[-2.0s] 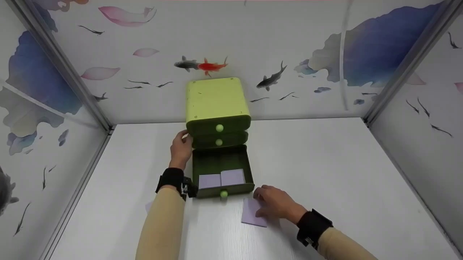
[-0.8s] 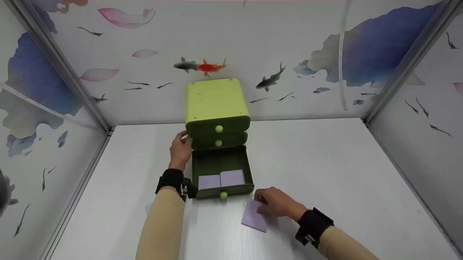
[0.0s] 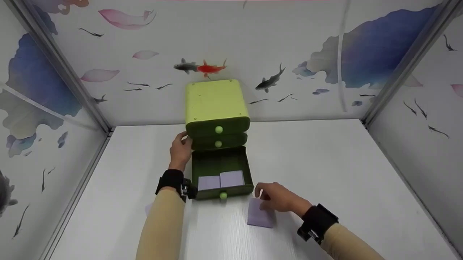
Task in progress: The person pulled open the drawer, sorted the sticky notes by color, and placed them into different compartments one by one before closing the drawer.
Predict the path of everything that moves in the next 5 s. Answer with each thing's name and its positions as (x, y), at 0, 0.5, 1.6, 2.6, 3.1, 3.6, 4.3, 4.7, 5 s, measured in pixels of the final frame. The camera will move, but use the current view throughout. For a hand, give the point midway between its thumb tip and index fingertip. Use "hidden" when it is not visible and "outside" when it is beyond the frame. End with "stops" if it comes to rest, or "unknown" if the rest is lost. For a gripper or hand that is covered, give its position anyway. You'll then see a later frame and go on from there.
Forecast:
purple sticky note pad: (260, 213) (268, 205) (247, 171) (209, 177) (208, 181) stops
right hand: (261, 202) (268, 195) (246, 162) (211, 169) (213, 175) (216, 179) (220, 169) (234, 156) (248, 149)

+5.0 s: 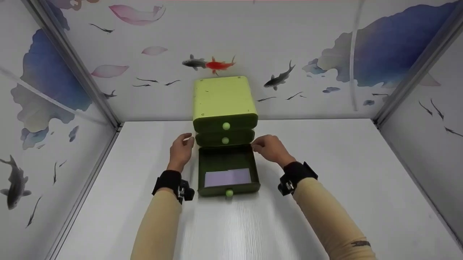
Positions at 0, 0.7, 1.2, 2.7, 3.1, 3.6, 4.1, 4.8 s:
purple sticky note pad: (156, 203) (156, 203) (165, 209) (165, 208) (166, 207) (167, 204) (165, 199) (176, 181)
left hand: (196, 137) (182, 175) (176, 196) (175, 201) (176, 199) (176, 193) (176, 185) (187, 166)
right hand: (256, 147) (261, 137) (256, 134) stops

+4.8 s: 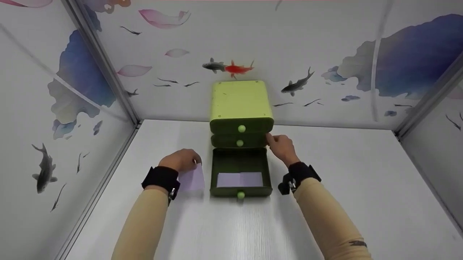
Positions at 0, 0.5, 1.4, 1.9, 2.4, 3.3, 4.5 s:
purple sticky note pad: (190, 178) (212, 165) (250, 168) (255, 171) (255, 172) (251, 178) (251, 178)
left hand: (201, 165) (223, 154) (257, 165) (261, 171) (258, 176) (248, 164) (213, 132)
right hand: (270, 139) (271, 140) (271, 142) (270, 141) (270, 142) (275, 144) (252, 198)

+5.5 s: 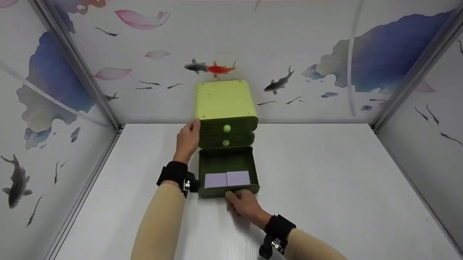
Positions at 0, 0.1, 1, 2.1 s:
green drawer with round knob: (228, 173) (227, 173) (228, 163) (227, 154)
right hand: (231, 199) (230, 198) (231, 182) (228, 162)

